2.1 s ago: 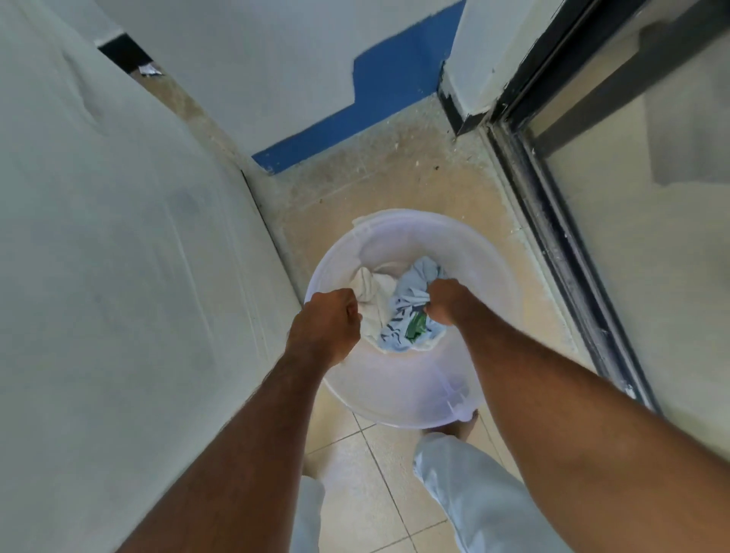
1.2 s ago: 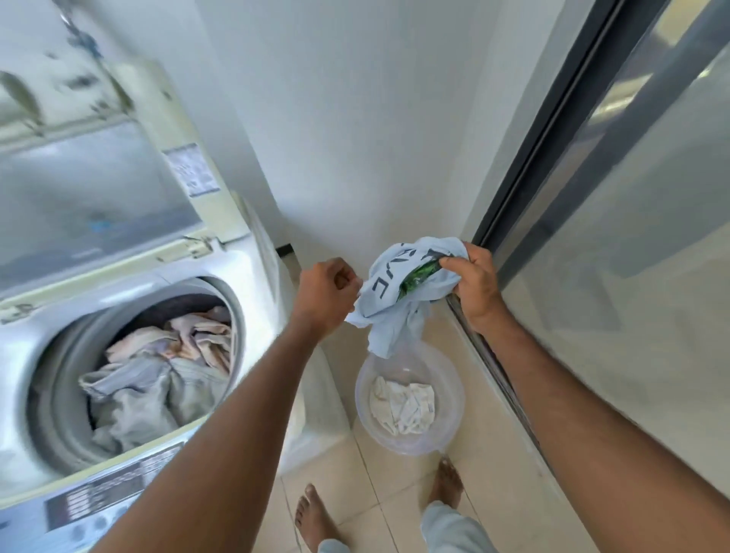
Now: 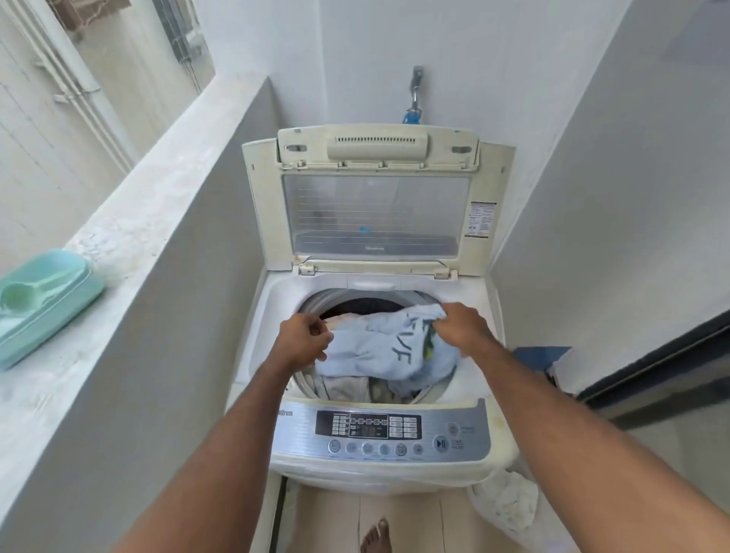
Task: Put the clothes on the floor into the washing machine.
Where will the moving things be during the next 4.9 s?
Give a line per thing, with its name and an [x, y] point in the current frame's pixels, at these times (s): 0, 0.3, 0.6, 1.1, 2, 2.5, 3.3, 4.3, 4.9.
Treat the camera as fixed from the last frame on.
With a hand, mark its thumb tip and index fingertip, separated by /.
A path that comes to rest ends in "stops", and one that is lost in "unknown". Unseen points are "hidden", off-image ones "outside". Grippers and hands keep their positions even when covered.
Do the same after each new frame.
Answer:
light blue printed T-shirt: [386, 345] [384, 314] [383, 325] [371, 340] [358, 337] stops
white towel: [505, 499] [505, 499] [505, 499] [505, 499] [505, 499] [505, 499] [505, 499] [515, 485] [606, 465]
left hand: [326, 336]/[322, 340] [333, 331]/[328, 334] [335, 337]/[330, 339] [344, 329]/[339, 331] [588, 408]/[587, 410] [563, 466]/[563, 467] [510, 476]/[509, 475] [508, 472]/[504, 473] [564, 430]/[559, 429]
right hand: [439, 325]/[434, 321] [422, 277]/[414, 262] [442, 306]/[444, 299] [396, 331]/[391, 324] [654, 427]/[643, 424] [621, 486]/[613, 486] [529, 505]/[521, 495] [536, 492]/[538, 490] [627, 458]/[619, 443]

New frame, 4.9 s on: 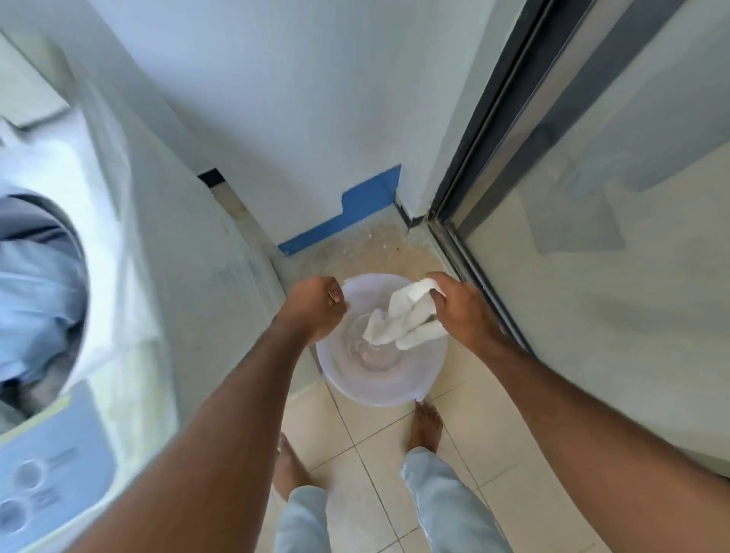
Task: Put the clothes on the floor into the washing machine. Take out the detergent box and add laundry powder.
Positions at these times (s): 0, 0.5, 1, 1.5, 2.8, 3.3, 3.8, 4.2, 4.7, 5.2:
white towel: [407, 316] [382, 283] outside hidden outside outside outside outside stops
left hand: [346, 302]/[340, 304] [332, 221]/[332, 218] unknown
right hand: [434, 292]/[426, 275] [366, 192]/[383, 154] [353, 75]/[400, 136] unknown

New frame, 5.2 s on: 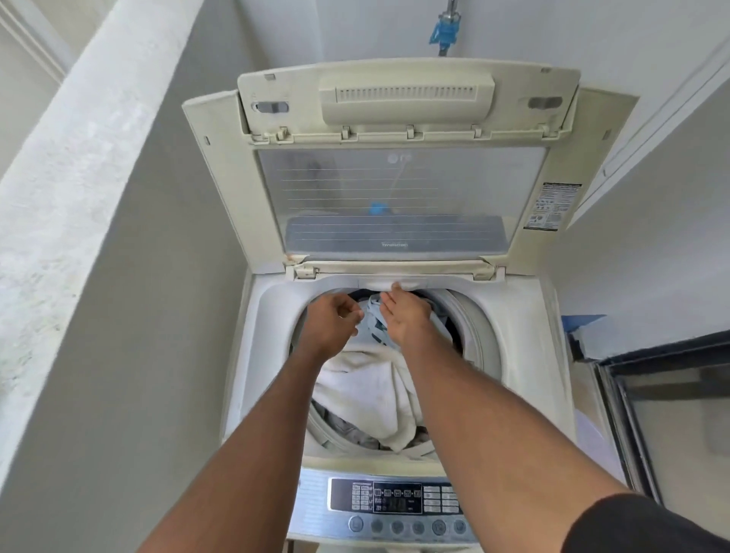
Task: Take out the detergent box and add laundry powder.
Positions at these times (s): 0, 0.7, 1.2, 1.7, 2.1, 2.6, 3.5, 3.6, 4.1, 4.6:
white detergent drawer: [390, 283] [394, 291] [395, 299] stops
left hand: [357, 314]/[357, 318] [353, 316]/[352, 301] [356, 333]/[360, 299] [345, 340]/[362, 302] [348, 336]/[350, 301] [281, 335]/[294, 339] outside outside outside outside
right hand: [392, 290]/[389, 292] [389, 303]/[390, 305] [389, 317]/[389, 318] [374, 336]/[393, 328] [399, 329]/[400, 324] [371, 300]/[370, 304] outside outside outside outside

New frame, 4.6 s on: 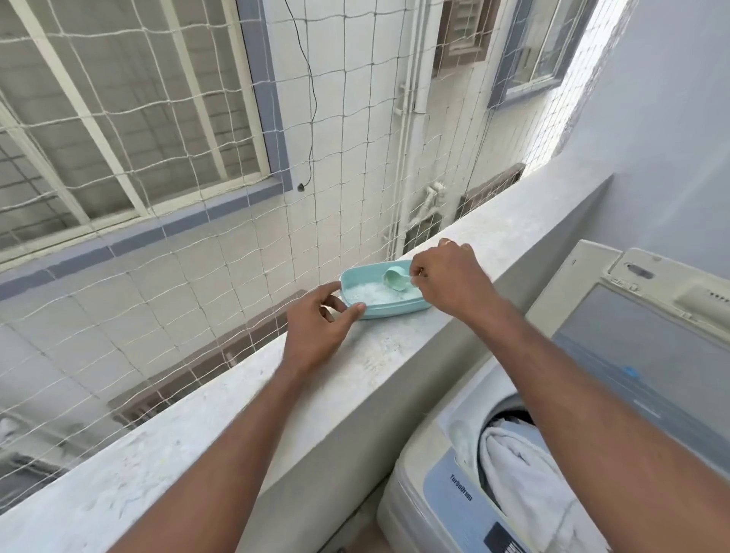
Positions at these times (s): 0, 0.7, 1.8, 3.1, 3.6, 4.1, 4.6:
small green plastic scoop: [400, 278] [368, 290] [425, 272] [636, 457] [630, 445] [630, 446] [646, 450]
left hand: [360, 304]/[345, 280] [364, 308]/[351, 278] [378, 288]/[376, 299] [586, 428]/[579, 430] [583, 429]/[577, 434] stops
right hand: [415, 275]/[413, 278] [385, 286]/[384, 289] [448, 275]/[444, 283] [647, 473]/[646, 474] [652, 474]/[640, 471] [640, 486]/[634, 475] [656, 469]/[654, 472]

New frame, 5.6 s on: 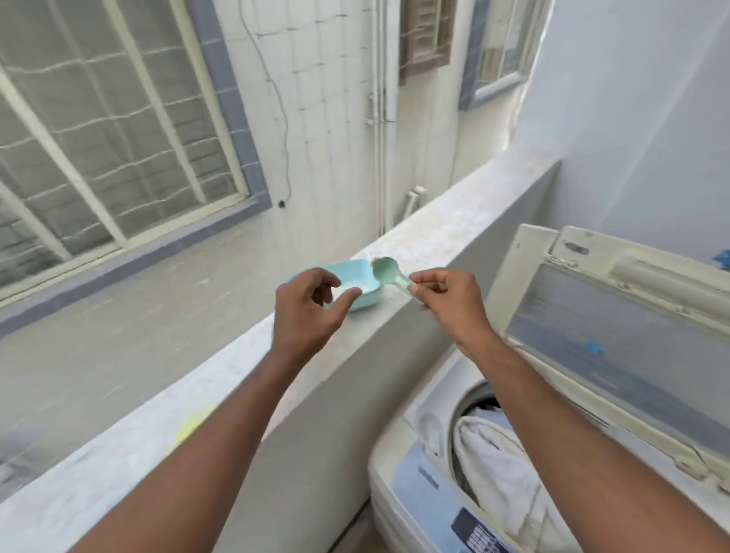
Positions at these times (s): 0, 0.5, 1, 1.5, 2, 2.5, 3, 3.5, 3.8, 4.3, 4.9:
small green plastic scoop: [391, 274] [337, 282] [311, 289] [308, 291] [329, 283] [460, 289] [594, 418] [589, 424] [590, 420] [604, 416] [478, 302]
left hand: [354, 290]/[337, 290] [314, 302]/[291, 280] [313, 304]/[292, 276] [317, 307]/[298, 285] [280, 287]/[286, 293] [426, 286]/[425, 292] [533, 392]/[531, 399] [545, 426]/[546, 407] [544, 427]/[545, 408] [528, 398]/[531, 391] [445, 288]/[436, 285]
right hand: [412, 289]/[412, 280] [362, 277]/[353, 273] [331, 288]/[324, 284] [333, 292]/[323, 292] [353, 286]/[347, 285] [481, 303]/[480, 300] [615, 441]/[609, 438] [622, 463]/[608, 447] [618, 467]/[605, 449] [626, 440]/[619, 434] [501, 320]/[499, 320]

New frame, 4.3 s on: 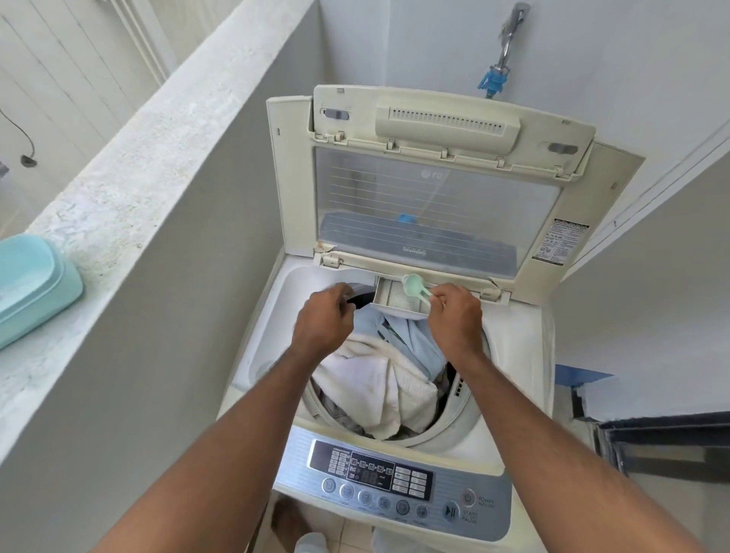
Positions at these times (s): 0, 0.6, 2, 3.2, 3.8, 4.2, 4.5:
small green plastic scoop: [417, 287] [209, 236] outside [280, 218] [424, 293] [406, 295] [411, 294]
left hand: [348, 304]/[350, 294] [116, 245]/[104, 244] outside [190, 230]/[180, 245] [372, 300]/[368, 303] [373, 307]/[368, 298] [374, 305]/[370, 296]
right hand: [438, 300]/[431, 298] [249, 247]/[243, 250] outside [312, 219]/[307, 222] [447, 303]/[441, 301] [429, 305]/[421, 303] [438, 317]/[426, 310]

